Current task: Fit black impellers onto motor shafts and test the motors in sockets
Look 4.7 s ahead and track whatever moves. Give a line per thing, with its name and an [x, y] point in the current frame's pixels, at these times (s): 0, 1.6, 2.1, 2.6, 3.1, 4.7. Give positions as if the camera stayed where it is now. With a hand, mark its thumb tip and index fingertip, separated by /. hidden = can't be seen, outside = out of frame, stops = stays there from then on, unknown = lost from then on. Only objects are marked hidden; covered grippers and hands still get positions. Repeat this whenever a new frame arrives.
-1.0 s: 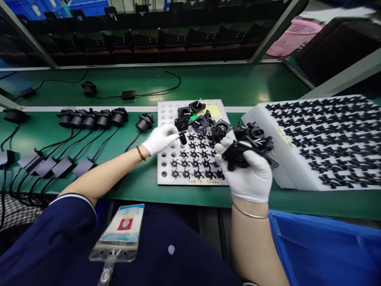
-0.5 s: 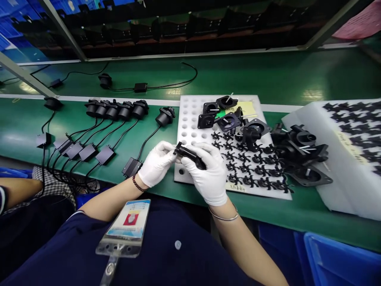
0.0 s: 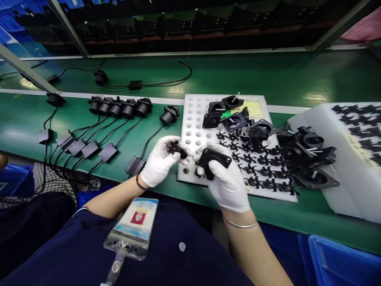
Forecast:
black pump cover with shaft: [213, 161] [193, 168] [197, 151] [163, 120] [138, 97] [146, 29]
black impeller: [178, 149] [182, 164] hidden hidden hidden hidden
black motor with cable and box: [55, 99] [55, 99] [55, 99] [46, 100] [61, 95] [151, 38]
left hand: [184, 155]/[178, 141] [182, 167]/[180, 156] [176, 180]/[185, 155] [72, 86]/[67, 85] [61, 81]/[63, 83] [156, 43]/[141, 23]
right hand: [203, 159]/[205, 149] [212, 146]/[192, 147] [221, 135]/[196, 144] unknown

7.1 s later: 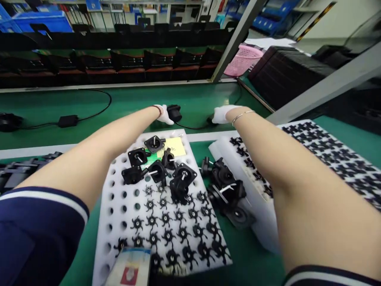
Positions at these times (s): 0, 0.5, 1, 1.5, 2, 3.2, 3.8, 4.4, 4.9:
black pump cover with shaft: hidden [206, 168] [249, 157] outside outside outside outside outside outside
black impeller: hidden hidden [118, 234] [77, 258] outside outside outside outside outside
black motor with cable and box: [174, 113] [73, 118] stops
left hand: [173, 125]/[167, 110] [109, 189]/[115, 182] [117, 232]/[114, 239] [79, 270]/[80, 244] outside/[70, 280] outside/[72, 259] outside/[61, 276] outside outside
right hand: [206, 120]/[215, 119] [204, 171]/[209, 163] [210, 150]/[214, 140] outside/[136, 248] outside/[90, 274] outside/[96, 264] outside/[97, 248] [96, 282]/[84, 259] unknown

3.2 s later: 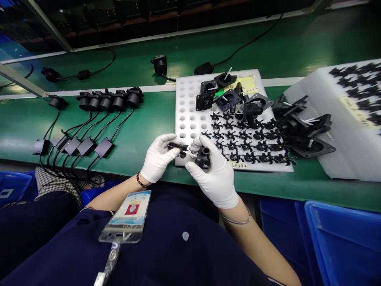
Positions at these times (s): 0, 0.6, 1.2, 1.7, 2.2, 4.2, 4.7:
black pump cover with shaft: [202, 157] [196, 152] [207, 137] [154, 116] [108, 98] [187, 54] hidden
black impeller: [178, 148] [185, 151] [205, 134] [153, 114] [107, 96] hidden hidden
black motor with cable and box: [57, 102] [57, 102] [57, 102] [57, 106] [51, 96] [187, 56] [175, 54]
left hand: [182, 147]/[174, 137] [178, 152]/[177, 135] [118, 145]/[144, 137] [65, 108]/[49, 104] [67, 102]/[54, 93] [196, 56]/[189, 48] [188, 126]/[191, 121]
right hand: [185, 162]/[197, 135] [183, 158]/[190, 134] [221, 119]/[193, 127] unknown

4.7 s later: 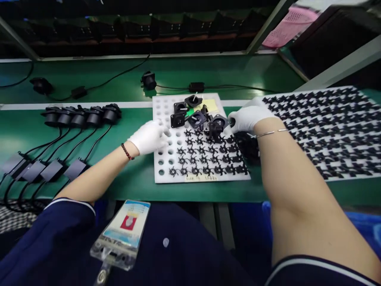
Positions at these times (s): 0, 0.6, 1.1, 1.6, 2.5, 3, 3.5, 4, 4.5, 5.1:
black pump cover with shaft: hidden [270, 125] [213, 157] [184, 165] [173, 164] [165, 162] [162, 163] [159, 165] [161, 164] [165, 153]
black impeller: [173, 171] [171, 166] [154, 155] [158, 168] [163, 171] [159, 163] [157, 164] [153, 168] [154, 170] [165, 153]
left hand: [165, 144]/[167, 138] [171, 170]/[167, 164] [157, 158]/[156, 152] [152, 167]/[154, 162] [162, 177]/[159, 148] [170, 177]/[154, 142] [147, 166]/[151, 146] [158, 181]/[151, 158] [154, 174]/[154, 156] [120, 177]/[123, 164]
right hand: [223, 133]/[231, 127] [264, 128]/[277, 107] [211, 160]/[210, 142] [177, 179]/[188, 147] [175, 168]/[176, 146] unknown

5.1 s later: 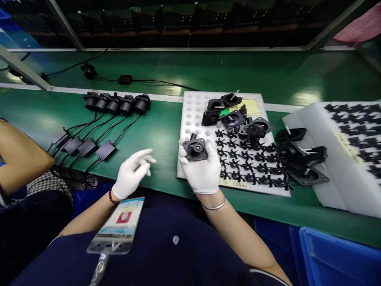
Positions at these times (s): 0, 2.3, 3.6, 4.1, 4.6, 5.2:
black pump cover with shaft: [195, 148] [177, 127] hidden [157, 3] [155, 71] hidden
black impeller: [196, 148] [176, 125] hidden hidden hidden hidden
black motor with cable and box: hidden [63, 97] hidden outside [153, 65] [141, 71]
left hand: [148, 163]/[152, 151] [67, 88]/[66, 89] unknown
right hand: [204, 138]/[195, 137] [181, 114]/[179, 112] [84, 64]/[95, 73] [230, 34]/[234, 23] [209, 76]/[210, 71] [208, 117]/[209, 106]

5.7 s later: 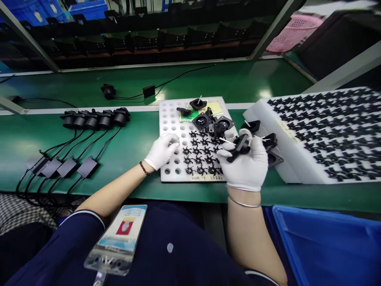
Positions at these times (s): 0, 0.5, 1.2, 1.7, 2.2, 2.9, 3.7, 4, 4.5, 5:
black pump cover with shaft: [239, 147] [212, 166] [172, 164] [164, 164] [167, 163] [171, 162] [164, 159] [169, 151] [166, 140] [137, 122]
black impeller: [175, 145] [181, 139] [163, 147] [154, 157] [149, 149] [157, 155] [154, 157] [171, 148] [168, 138] [138, 120]
black motor with cable and box: hidden hidden hidden [33, 117] [33, 117] [33, 117] [33, 117] [33, 117] [33, 117] [25, 108]
left hand: [177, 146]/[179, 147] [178, 139]/[174, 142] [160, 150]/[163, 147] [155, 149]/[156, 151] [144, 146]/[149, 146] [150, 152]/[153, 148] [160, 162]/[160, 149] [161, 178]/[162, 152] [48, 116]/[40, 114] [24, 98]/[33, 107]
right hand: [250, 134]/[233, 129] [209, 146]/[203, 151] [165, 155]/[164, 162] [155, 164]/[154, 151] unknown

